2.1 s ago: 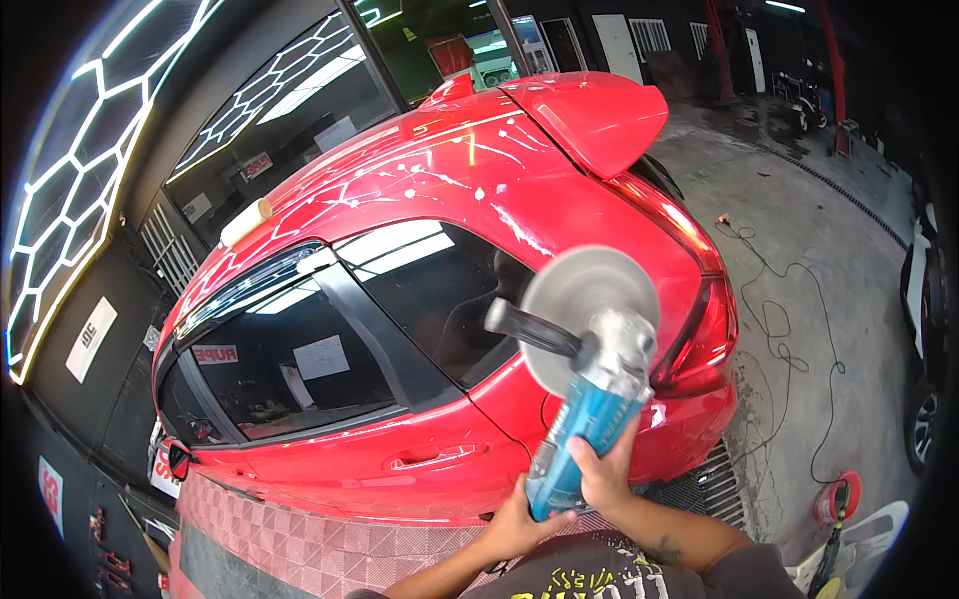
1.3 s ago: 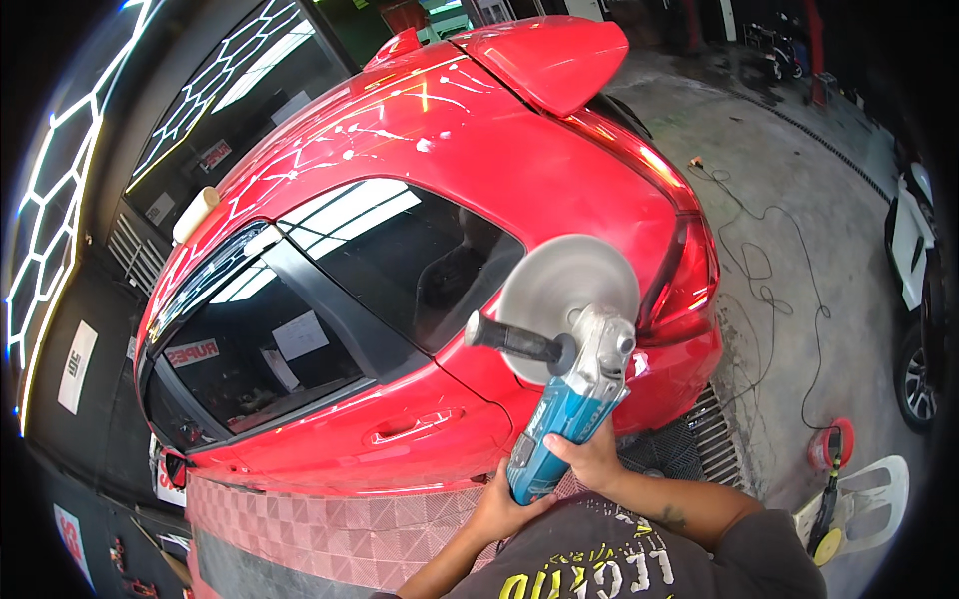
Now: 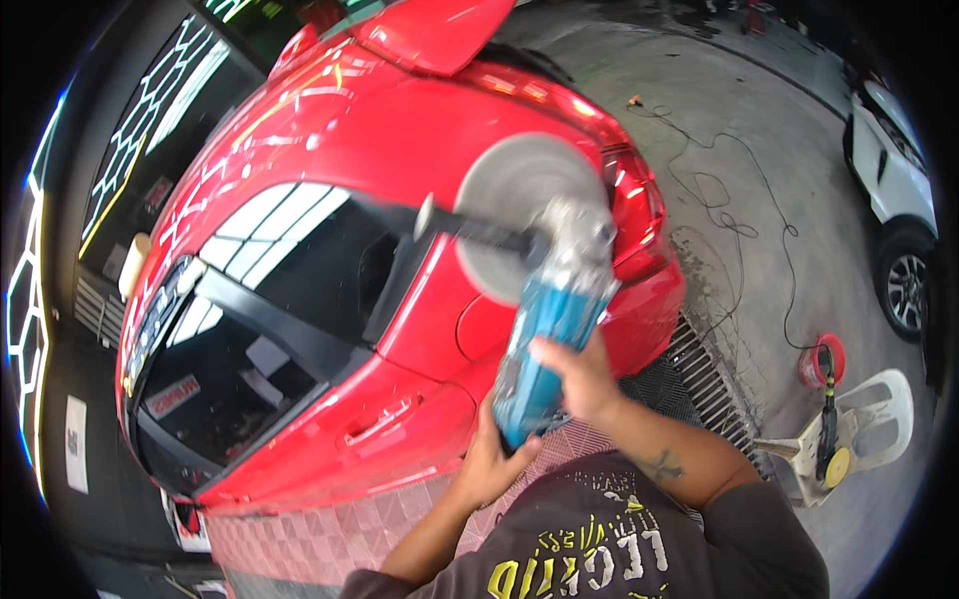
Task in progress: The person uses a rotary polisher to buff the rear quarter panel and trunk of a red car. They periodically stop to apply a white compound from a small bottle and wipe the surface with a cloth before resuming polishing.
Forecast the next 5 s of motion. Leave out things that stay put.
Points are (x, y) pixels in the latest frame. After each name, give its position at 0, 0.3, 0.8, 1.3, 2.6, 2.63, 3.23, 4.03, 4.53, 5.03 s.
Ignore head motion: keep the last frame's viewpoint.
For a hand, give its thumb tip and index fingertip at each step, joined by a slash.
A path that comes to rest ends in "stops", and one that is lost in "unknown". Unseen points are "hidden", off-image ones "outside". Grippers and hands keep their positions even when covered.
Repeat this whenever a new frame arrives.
teal rotary polisher with wool pad: (569, 274) (602, 237) (491, 319) (505, 330) (510, 318) (512, 318) (586, 234) (563, 298) (532, 275) (574, 232)
left hand: (541, 439)/(495, 384) (569, 415)/(528, 368) (492, 468)/(448, 430) (502, 479)/(467, 441) (505, 464)/(467, 425) (507, 463)/(469, 424) (565, 410)/(522, 371) (552, 455)/(500, 414) (542, 446)/(495, 403) (618, 425)/(565, 354)
right hand: (534, 345)/(549, 303) (576, 310)/(580, 276) (476, 398)/(507, 328) (487, 407)/(499, 350) (491, 393)/(512, 338) (493, 391)/(513, 336) (575, 303)/(579, 262) (545, 363)/(549, 320) (513, 343)/(544, 282) (586, 351)/(601, 278)

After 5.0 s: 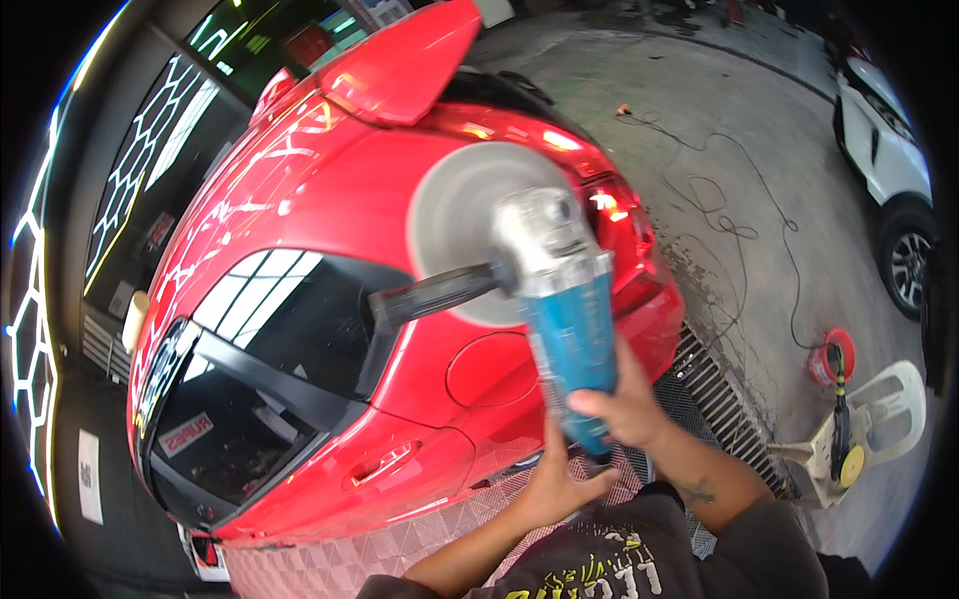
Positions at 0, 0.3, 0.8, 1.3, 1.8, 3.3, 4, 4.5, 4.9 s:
teal rotary polisher with wool pad: (556, 274) (559, 271) (470, 253) (622, 278) (464, 213) (458, 168) (309, 269) (396, 218) (253, 334)
left hand: (611, 464)/(555, 396) (565, 403)/(560, 364) (530, 326)/(544, 299) (699, 301)/(671, 284) (592, 241)/(558, 222) (561, 163)/(555, 158) (392, 279)/(426, 223) (482, 250)/(494, 215) (311, 371)/(330, 289)
right hand: (570, 399)/(586, 320) (577, 399)/(590, 322) (596, 441)/(596, 353) (733, 369)/(708, 336) (677, 345)/(641, 278) (690, 250)/(656, 217) (609, 349)/(555, 237) (632, 334)/(603, 240) (483, 408)/(452, 309)

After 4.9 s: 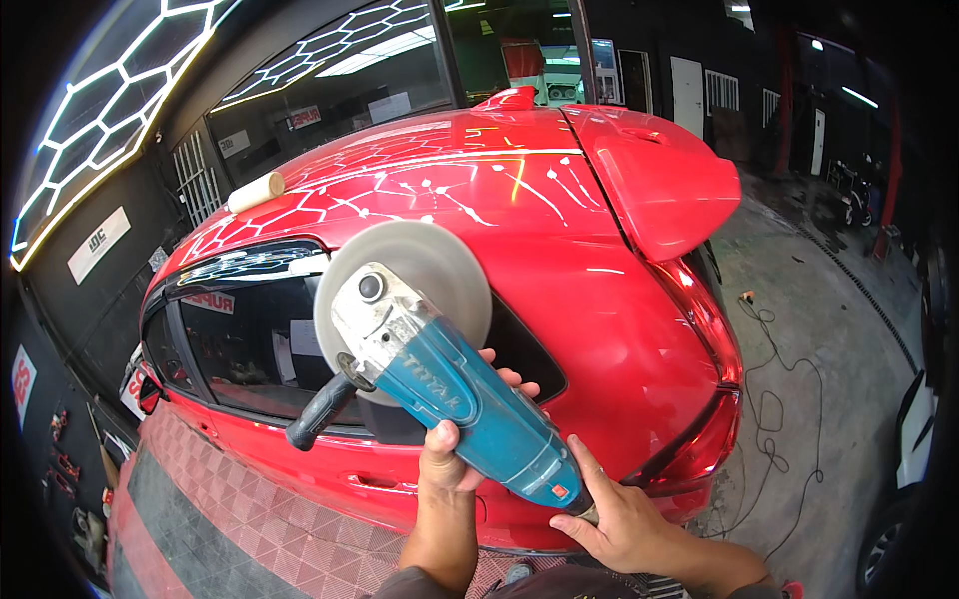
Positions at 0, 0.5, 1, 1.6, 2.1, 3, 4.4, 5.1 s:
teal rotary polisher with wool pad: (399, 340) (649, 443) (408, 342) (698, 418) (491, 363) (622, 345) (552, 388) (648, 418)
left hand: (458, 430)/(497, 354) (666, 528)/(672, 474) (460, 450)/(506, 374) (716, 499)/(712, 463) (554, 463)/(573, 392) (684, 431)/(678, 407) (529, 448)/(564, 408) (653, 507)/(658, 482)
right hand: (559, 527)/(583, 438) (631, 572)/(650, 546) (520, 540)/(562, 462) (711, 562)/(669, 573) (611, 550)/(628, 475) (703, 542)/(714, 476) (527, 562)/(579, 504) (599, 584)/(622, 555)

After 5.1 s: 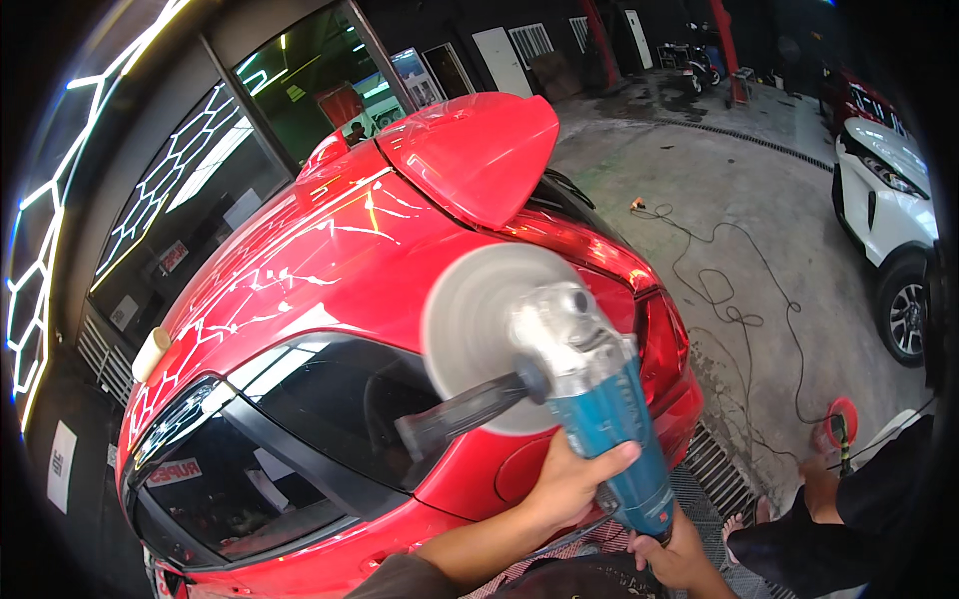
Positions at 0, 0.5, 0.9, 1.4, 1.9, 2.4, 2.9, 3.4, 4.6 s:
teal rotary polisher with wool pad: (581, 368) (568, 299) (529, 310) (524, 363) (607, 391) (459, 419) (632, 417) (401, 428) (393, 456)
left hand: (633, 446)/(627, 419) (651, 352)/(642, 336) (616, 364)/(604, 334) (625, 410)/(604, 366) (673, 441)/(656, 416) (549, 483)/(541, 413) (664, 481)/(655, 452) (479, 505)/(484, 425) (470, 535)/(475, 461)
right hand: (636, 536)/(643, 497) (714, 467)/(705, 405) (702, 457)/(685, 379) (699, 464)/(672, 417) (685, 507)/(672, 477) (591, 536)/(598, 463) (659, 540)/(647, 524) (525, 551)/(541, 477) (490, 566)/(521, 501)

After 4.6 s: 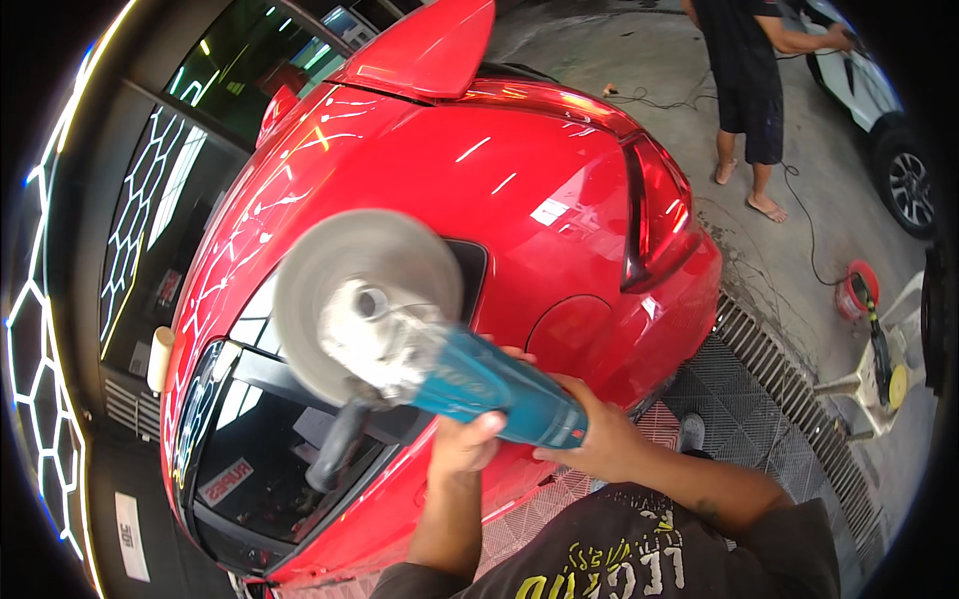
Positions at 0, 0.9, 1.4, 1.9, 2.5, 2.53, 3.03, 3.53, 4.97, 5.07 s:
teal rotary polisher with wool pad: (408, 356) (422, 340) (647, 313) (515, 444) (544, 425) (551, 413) (584, 394) (602, 379) (637, 302) (643, 244)
left hand: (506, 419)/(495, 338) (508, 420)/(514, 362) (673, 394)/(661, 355) (579, 492)/(575, 428) (609, 481)/(605, 420) (613, 473)/(609, 417) (628, 456)/(621, 407) (638, 438)/(629, 403) (704, 365)/(685, 336) (716, 305)/(697, 285)
right hand: (541, 459)/(556, 378) (538, 480)/(565, 398) (644, 448)/(653, 419) (585, 516)/(603, 455) (615, 514)/(637, 450) (617, 506)/(637, 443) (613, 489)/(630, 438) (618, 479)/(625, 429) (697, 417)/(690, 367) (709, 376)/(700, 331)

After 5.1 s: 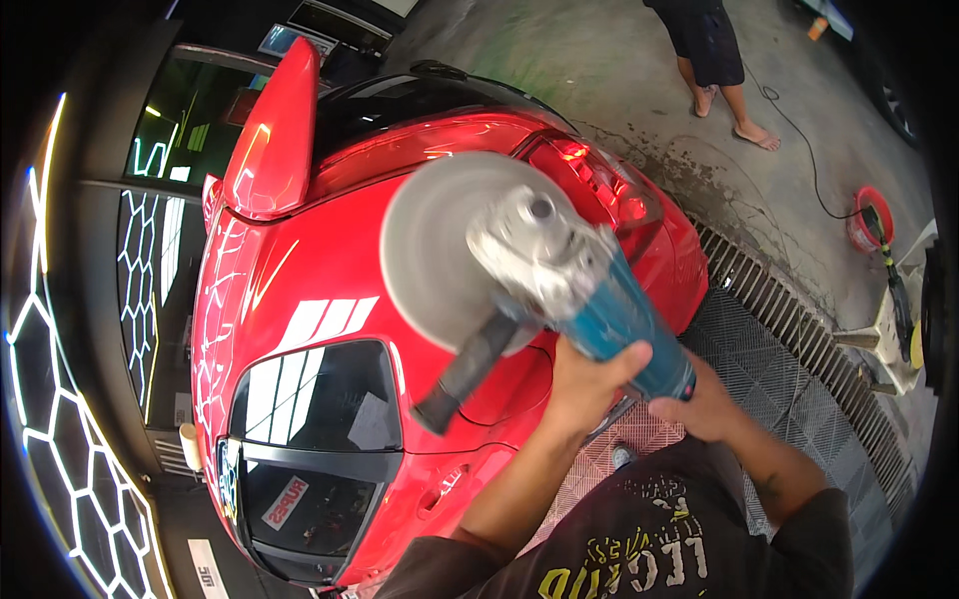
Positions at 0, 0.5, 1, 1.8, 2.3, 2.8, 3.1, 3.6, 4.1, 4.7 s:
teal rotary polisher with wool pad: (559, 276) (347, 349) (603, 239) (287, 436) (450, 235) (263, 459) (376, 389) (558, 228) (319, 292) (567, 258)
left hand: (645, 348)/(629, 315) (441, 411)/(448, 325) (663, 321)/(647, 288) (341, 490)/(354, 404) (518, 321)/(535, 267) (309, 498)/(320, 416) (445, 444)/(443, 363) (639, 294)/(623, 256) (407, 318)/(428, 269) (653, 299)/(623, 261)
right hand: (650, 416)/(651, 351) (560, 481)/(544, 376) (673, 419)/(682, 352) (472, 513)/(451, 416) (619, 431)/(632, 359) (442, 520)/(418, 417) (551, 464)/(536, 373) (673, 383)/(682, 316) (580, 395)/(549, 254) (702, 372)/(688, 288)

